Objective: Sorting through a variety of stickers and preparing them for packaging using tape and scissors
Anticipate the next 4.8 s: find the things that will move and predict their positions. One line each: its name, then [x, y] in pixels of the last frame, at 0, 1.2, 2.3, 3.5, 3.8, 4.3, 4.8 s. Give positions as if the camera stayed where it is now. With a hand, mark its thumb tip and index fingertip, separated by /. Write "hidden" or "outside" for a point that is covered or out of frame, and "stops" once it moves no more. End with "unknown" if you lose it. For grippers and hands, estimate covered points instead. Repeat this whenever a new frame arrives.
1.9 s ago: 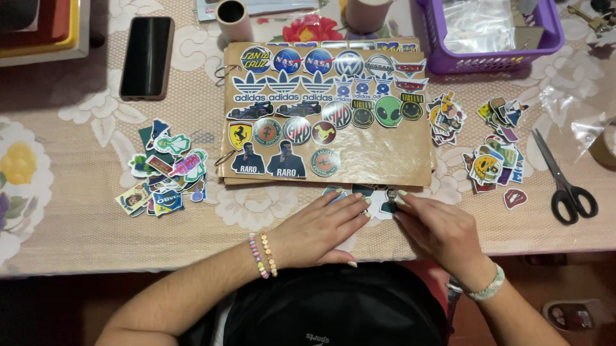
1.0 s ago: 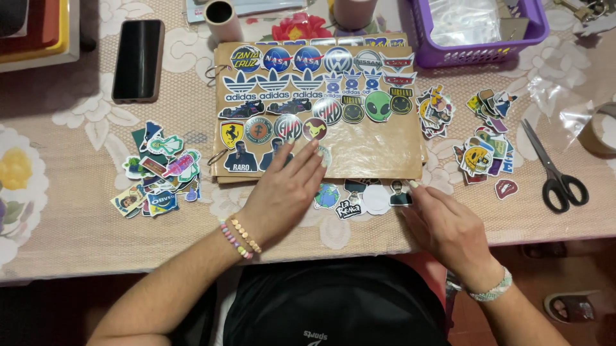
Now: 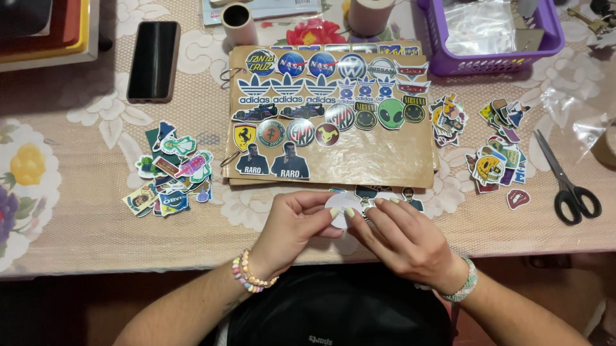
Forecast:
round green and orange sticker: [344, 209] [318, 151] [315, 157] stops
left hand: [337, 212]/[344, 198] [317, 232]/[303, 182] [317, 226]/[305, 183] [315, 228]/[304, 183] [317, 225]/[296, 172] [296, 187]/[295, 172] [305, 197]/[299, 176]
right hand: [362, 231]/[353, 214] [327, 145]/[327, 139] [325, 148]/[323, 147] [316, 160]/[311, 165] [318, 164]/[315, 167] [405, 168]/[402, 152] [356, 202]/[344, 190]

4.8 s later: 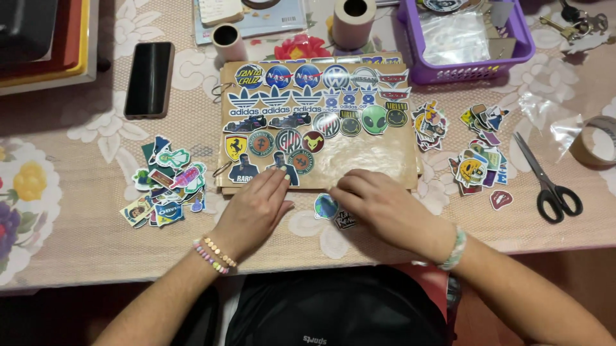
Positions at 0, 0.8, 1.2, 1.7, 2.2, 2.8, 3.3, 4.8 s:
left hand: [295, 202]/[290, 182] [350, 115]/[358, 110] [427, 45]/[413, 52] [432, 50]/[425, 46] [425, 65]/[420, 58] [418, 5]/[425, 9] [419, 81]/[423, 73] [179, 121]/[184, 119]
right hand: [344, 205]/[333, 195] [449, 143]/[440, 132] [541, 85]/[544, 74] [518, 61]/[512, 66] [453, 78]/[443, 83] [489, 79]/[484, 82] [436, 72]/[441, 67] unknown

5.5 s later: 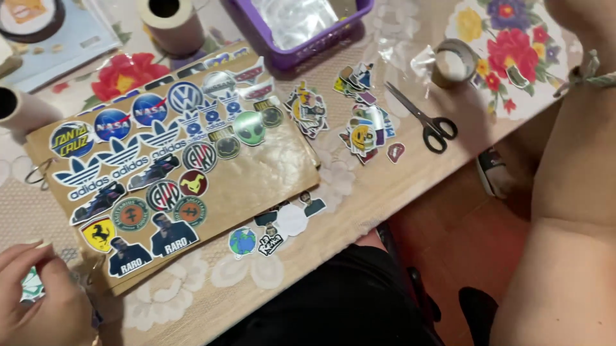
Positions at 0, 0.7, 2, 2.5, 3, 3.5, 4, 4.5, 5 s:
roll of clear packing tape: [453, 63] [307, 192] [239, 267] [250, 257] [248, 267] [253, 264] [236, 263] [154, 121] [135, 142]
left hand: [43, 255]/[51, 250] [209, 266]/[173, 226] [209, 324]/[214, 288] [226, 261]/[212, 249] [211, 294]/[207, 283] [208, 277]/[202, 274] [216, 335]/[213, 285] [178, 233]/[134, 173] [187, 231]/[136, 188]
right hand: [500, 24]/[504, 4] [342, 230]/[334, 216] [239, 300]/[238, 274] [259, 292]/[262, 278] [258, 296]/[267, 282] [271, 292]/[279, 274] [268, 275]/[259, 263] [186, 199]/[189, 198] [186, 187]/[185, 188]

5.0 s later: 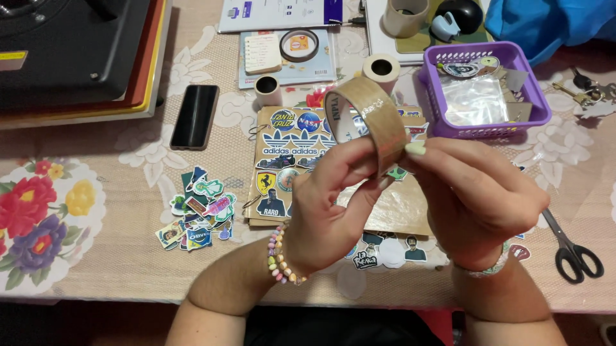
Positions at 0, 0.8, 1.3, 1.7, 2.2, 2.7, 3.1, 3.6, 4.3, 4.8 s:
roll of clear packing tape: [366, 125] [381, 133] [395, 121] [371, 138] [364, 143] [386, 142] [388, 147] [394, 145] [391, 149] [397, 164]
left hand: [383, 182]/[382, 142] [391, 178]/[380, 129] [391, 176]/[399, 164] [351, 131]/[331, 103] [341, 131]/[344, 116] [369, 164]/[367, 152] [365, 169]/[367, 155] [361, 177]/[363, 152] [365, 175]/[365, 153] [362, 144]/[367, 143]
right hand: [407, 155]/[416, 152] [413, 144]/[417, 144] [393, 173]/[446, 148] [395, 161]/[417, 151] [377, 168]/[394, 160] [401, 162]/[404, 152] [400, 165]/[397, 158] [403, 161]/[399, 157] [401, 161]/[393, 156] [410, 161]/[396, 157]

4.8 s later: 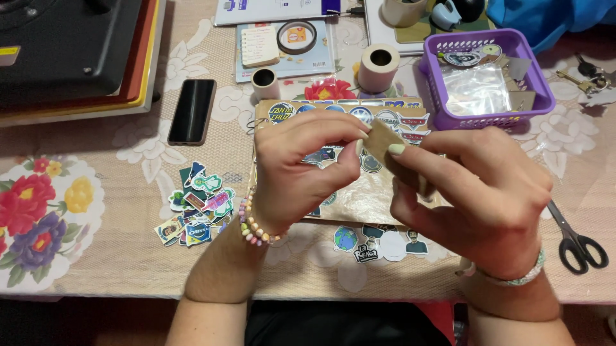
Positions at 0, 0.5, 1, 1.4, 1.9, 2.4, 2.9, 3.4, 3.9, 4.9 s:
roll of clear packing tape: [397, 158] [403, 187] [406, 201] [416, 151] [367, 138] [345, 184] [362, 196] [369, 207] stops
black-handled scissors: [569, 233] [569, 233] [569, 233] [569, 233] [569, 233] [569, 233] [569, 233] [565, 228] [587, 231] [463, 220]
left hand: [360, 137]/[365, 136] [357, 166]/[402, 166] [363, 177]/[378, 180] [320, 131]/[327, 137] [304, 117]/[310, 116] [336, 145]/[339, 146] [353, 161]/[354, 164] [362, 174]/[354, 181] [379, 164]/[377, 173] [403, 164]/[399, 158]
right hand: [409, 154]/[395, 150] [410, 173]/[434, 152] [418, 177]/[443, 146] [440, 105]/[448, 94] [379, 124]/[371, 118] [350, 179]/[349, 187] [355, 200]/[364, 190] [577, 259]/[577, 232] [590, 256]/[595, 223] [462, 259]/[470, 217]

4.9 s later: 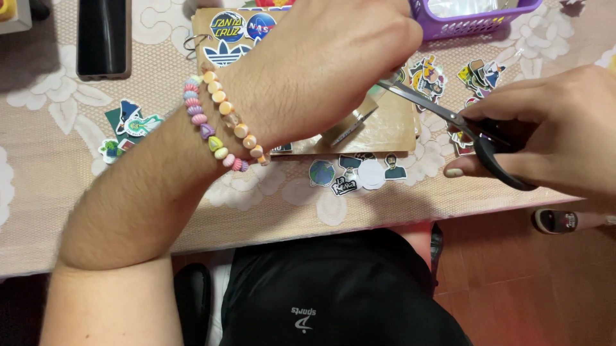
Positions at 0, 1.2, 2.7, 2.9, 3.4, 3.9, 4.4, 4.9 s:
black-handled scissors: [462, 125] [460, 113] [456, 112] [456, 112] [454, 110] [462, 105] [450, 112] [441, 107]
left hand: [392, 62]/[387, 54] [379, 87]/[440, 29] [370, 76]/outside [370, 75]/outside [352, 83]/[433, 1] [357, 75]/outside [359, 75]/outside [359, 66]/outside
right hand: [451, 172]/[459, 126] [451, 159]/[462, 118] [451, 152]/[457, 116] [451, 153]/[458, 118] [452, 150]/[457, 117] [451, 139]/[465, 101] [451, 153]/[453, 118] [445, 145]/[446, 110]

